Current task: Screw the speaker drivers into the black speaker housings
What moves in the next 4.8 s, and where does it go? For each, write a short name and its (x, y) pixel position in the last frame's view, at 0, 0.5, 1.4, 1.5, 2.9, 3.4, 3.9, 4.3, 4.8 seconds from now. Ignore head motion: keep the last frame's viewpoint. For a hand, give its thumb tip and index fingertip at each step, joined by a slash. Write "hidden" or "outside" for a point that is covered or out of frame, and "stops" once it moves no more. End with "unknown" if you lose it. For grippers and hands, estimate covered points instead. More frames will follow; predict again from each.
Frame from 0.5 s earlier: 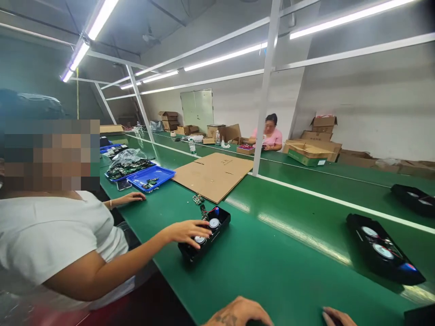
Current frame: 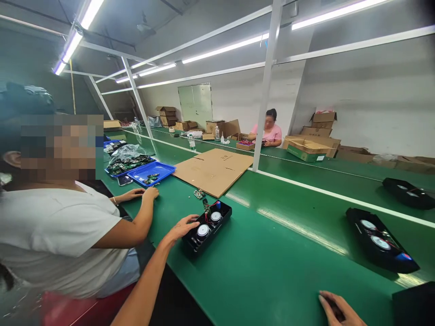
black speaker housing with two drivers: (207, 228) (232, 255) outside outside outside outside outside outside outside

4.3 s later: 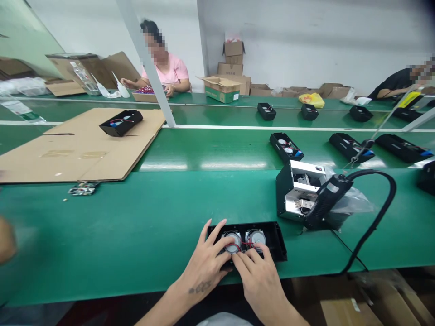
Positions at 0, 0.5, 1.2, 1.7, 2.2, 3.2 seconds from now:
black speaker housing with two drivers: (246, 243) (244, 229) (243, 229) (243, 230) (242, 228) (247, 242)
left hand: (228, 261)/(233, 258) (235, 249)/(226, 240) (234, 246)/(226, 237) (235, 246)/(225, 235) (232, 245)/(231, 226) (232, 266)/(229, 261)
right hand: (243, 261)/(231, 257) (235, 246)/(233, 234) (235, 240)/(235, 233) (234, 244)/(237, 234) (235, 239)/(238, 233) (320, 213)/(335, 204)

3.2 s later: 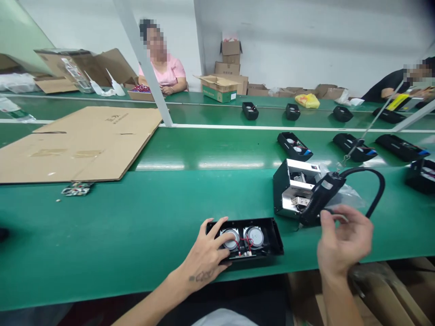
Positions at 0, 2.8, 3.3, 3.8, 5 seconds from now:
black corded electric screwdriver: (322, 197) hidden hidden (300, 243) (377, 202)
left hand: (231, 263)/(228, 258) (242, 258)/(245, 246) (241, 258)/(244, 247) (240, 260)/(238, 251) (240, 258)/(235, 250)

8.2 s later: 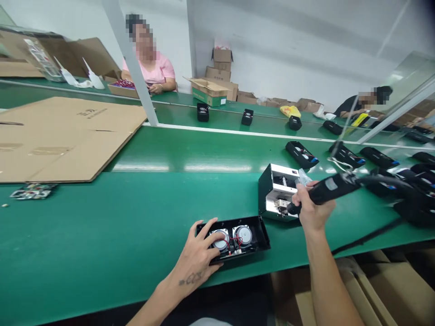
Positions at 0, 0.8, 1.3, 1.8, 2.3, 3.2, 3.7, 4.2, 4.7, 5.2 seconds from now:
black speaker housing with two drivers: (232, 238) (231, 242) (230, 242) (231, 237) (227, 241) (224, 240) (224, 243) (226, 242) (226, 248) (199, 267)
black corded electric screwdriver: (326, 190) hidden hidden hidden (323, 190) (308, 231) (302, 237) (297, 243) (299, 201) (299, 201)
left hand: (223, 263)/(218, 257) (225, 262)/(226, 254) (224, 258)/(228, 252) (226, 258)/(228, 250) (226, 266)/(221, 256) (231, 262)/(229, 257) (232, 262)/(228, 259) (229, 257)/(227, 246) (196, 248)/(197, 231) (167, 266)/(192, 257)

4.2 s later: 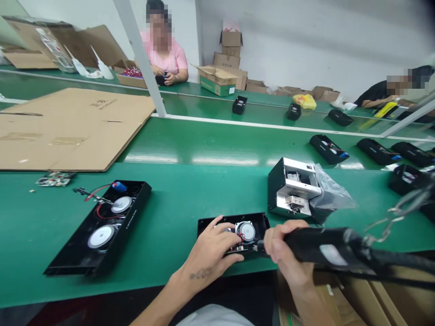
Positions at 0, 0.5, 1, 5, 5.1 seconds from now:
black speaker housing with two drivers: (235, 235) (233, 242) (212, 264) (215, 139) (215, 139)
black speaker housing with two drivers: (105, 227) (105, 227) (105, 227) (104, 232) (120, 225)
black corded electric screwdriver: (319, 247) (317, 201) stops
left hand: (238, 250)/(235, 240) (205, 239)/(206, 223) (177, 255)/(201, 248) (80, 243)/(90, 213) (106, 244)/(110, 208)
right hand: (288, 234)/(295, 229) (285, 229)/(302, 218) (240, 207)/(235, 196) unknown

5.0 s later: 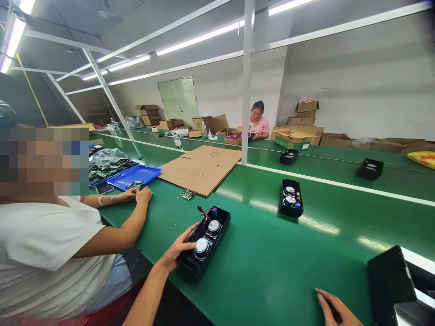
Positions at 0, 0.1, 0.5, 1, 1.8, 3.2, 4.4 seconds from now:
black speaker housing with two drivers: (206, 240) (213, 239) (284, 285) (304, 314) (304, 315) (308, 322) (307, 295)
left hand: (197, 240)/(201, 222) (205, 250)/(209, 223) (268, 297)/(263, 263) (265, 280)/(267, 272) (269, 291)/(271, 296) outside (291, 307)/(280, 290)

